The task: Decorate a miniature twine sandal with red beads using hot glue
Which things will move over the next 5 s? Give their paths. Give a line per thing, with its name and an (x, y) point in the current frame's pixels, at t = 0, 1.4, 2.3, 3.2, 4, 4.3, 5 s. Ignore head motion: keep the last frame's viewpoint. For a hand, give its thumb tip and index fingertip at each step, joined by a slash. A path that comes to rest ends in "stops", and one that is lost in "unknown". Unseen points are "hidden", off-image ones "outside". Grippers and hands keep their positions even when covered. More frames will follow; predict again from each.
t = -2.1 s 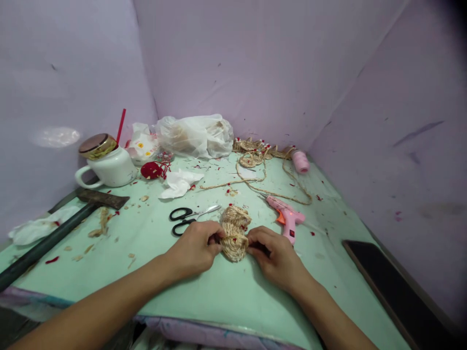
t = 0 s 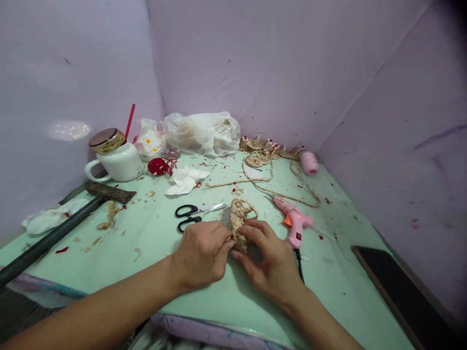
miniature twine sandal: (242, 226) (246, 246) (242, 257) (262, 279) (261, 295) (256, 281) (260, 280)
left hand: (230, 242)/(232, 243) (237, 238)/(244, 233) (253, 236)/(245, 240) (247, 250)/(251, 240) (250, 255)/(246, 263) (249, 252)/(251, 250) (237, 247)/(251, 254)
right hand: (240, 251)/(238, 233) (254, 249)/(246, 233) (266, 226)/(261, 236) (261, 231)/(256, 236) (254, 243)/(254, 251) (255, 237)/(256, 243) (245, 257)/(251, 251)

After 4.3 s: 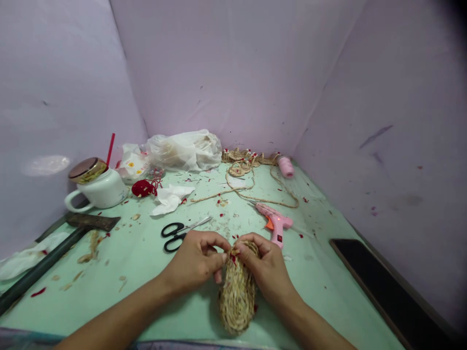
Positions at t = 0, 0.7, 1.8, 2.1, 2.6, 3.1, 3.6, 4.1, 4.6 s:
miniature twine sandal: (237, 290) (240, 288) (233, 294) (228, 301) (252, 235) (229, 250) (232, 256) (234, 256) (230, 255)
left hand: (230, 262)/(233, 260) (218, 258)/(230, 264) (225, 262)/(235, 266) (220, 274)/(228, 283) (204, 236)/(208, 234) (223, 251)/(217, 262) (216, 263)/(214, 265) (215, 267)/(217, 271) (214, 250)/(222, 247)
right hand: (234, 246)/(236, 252) (226, 268)/(232, 261) (231, 279)/(238, 261) (228, 290)/(241, 276) (253, 247)/(254, 248) (265, 248)/(267, 237) (249, 269)/(246, 272) (255, 275)/(252, 273) (238, 284)/(226, 252)

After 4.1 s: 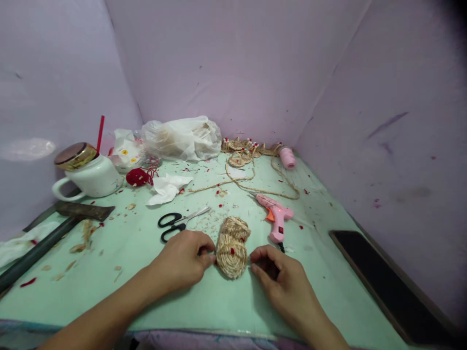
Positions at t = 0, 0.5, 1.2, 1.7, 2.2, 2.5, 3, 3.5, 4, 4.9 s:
miniature twine sandal: (233, 247) (229, 246) (231, 254) (226, 256) (222, 248) (220, 257) (218, 260) (217, 263) (215, 256) (220, 245)
left hand: (212, 258)/(215, 262) (212, 242)/(220, 239) (218, 248)/(217, 249) (229, 246)/(218, 256) (227, 241)/(220, 252) (225, 232)/(220, 216) (222, 232)/(220, 238) (226, 237)/(222, 247) (222, 218)/(219, 225) (221, 228)/(221, 228)
right hand: (253, 265)/(250, 264) (236, 275)/(225, 244) (235, 215)/(233, 223) (239, 215)/(241, 237) (234, 229)/(232, 224) (228, 239)/(227, 231) (225, 236)/(232, 232) (226, 239)/(230, 237) (227, 227)/(228, 229) (231, 233)/(230, 227)

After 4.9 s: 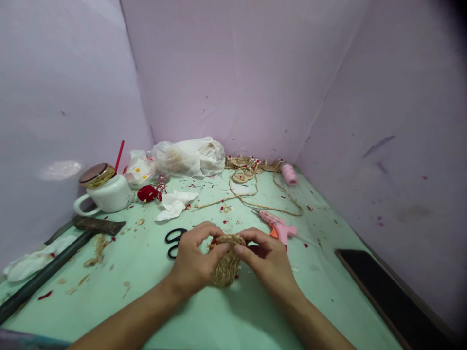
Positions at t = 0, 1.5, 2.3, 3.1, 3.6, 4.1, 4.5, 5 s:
miniature twine sandal: (225, 261) (215, 233) (224, 265) (229, 234) (242, 274) (246, 268) (249, 263) (250, 265)
black-handled scissors: (188, 238) (188, 238) (188, 238) (188, 238) (188, 238) (186, 231) (202, 229) (228, 259)
left hand: (226, 244)/(226, 244) (220, 235)/(219, 225) (208, 238)/(206, 243) (215, 245)/(220, 248) (195, 234)/(201, 227) (183, 239)/(188, 233) (198, 227)/(201, 223) (220, 276)/(229, 249)
right hand: (235, 249)/(235, 243) (235, 272)/(223, 249) (264, 230)/(261, 233) (252, 269)/(253, 230) (243, 242)/(242, 245) (252, 231)/(253, 241) (257, 228)/(256, 237) (266, 225)/(259, 236)

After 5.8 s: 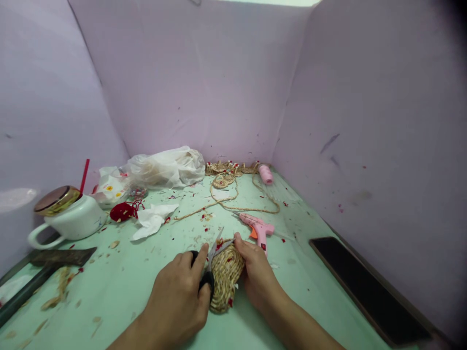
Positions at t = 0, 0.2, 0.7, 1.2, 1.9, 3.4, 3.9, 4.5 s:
miniature twine sandal: (226, 276) (226, 277) (226, 281) (224, 283) (221, 287) (230, 298) (230, 301) (230, 303)
black-handled scissors: (207, 264) (207, 266) (208, 268) (207, 270) (207, 272) (207, 275) (207, 277) (209, 278)
left hand: (201, 282)/(209, 246) (201, 287)/(209, 250) (203, 289)/(211, 248) (201, 291)/(211, 254) (199, 295)/(212, 261) (195, 300)/(210, 261) (193, 304)/(209, 266) (190, 303)/(209, 269)
right hand: (236, 232)/(230, 252) (235, 232)/(230, 252) (230, 239)/(227, 259) (228, 239)/(229, 261) (228, 242)/(228, 263) (220, 264)/(221, 263) (220, 268)/(225, 270) (219, 272)/(221, 270)

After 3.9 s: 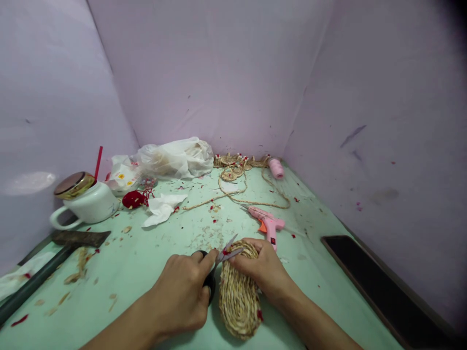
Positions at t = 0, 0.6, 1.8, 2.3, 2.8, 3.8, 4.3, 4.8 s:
miniature twine sandal: (240, 290) (240, 292) (244, 296) (245, 300) (247, 294) (238, 270) (233, 276) (233, 279)
black-handled scissors: (215, 265) (216, 266) (209, 267) (211, 270) (209, 269) (205, 251) (212, 258) (212, 259)
left hand: (202, 290)/(218, 255) (199, 288)/(218, 258) (192, 285)/(218, 252) (193, 288)/(218, 256) (192, 284)/(214, 260) (198, 267)/(209, 236) (203, 276)/(213, 235) (202, 278)/(214, 240)
right hand: (230, 258)/(235, 260) (228, 261)/(230, 259) (226, 272)/(227, 263) (226, 278)/(229, 267) (232, 269)/(231, 263) (232, 244)/(237, 242) (228, 258)/(228, 254) (229, 259)/(229, 255)

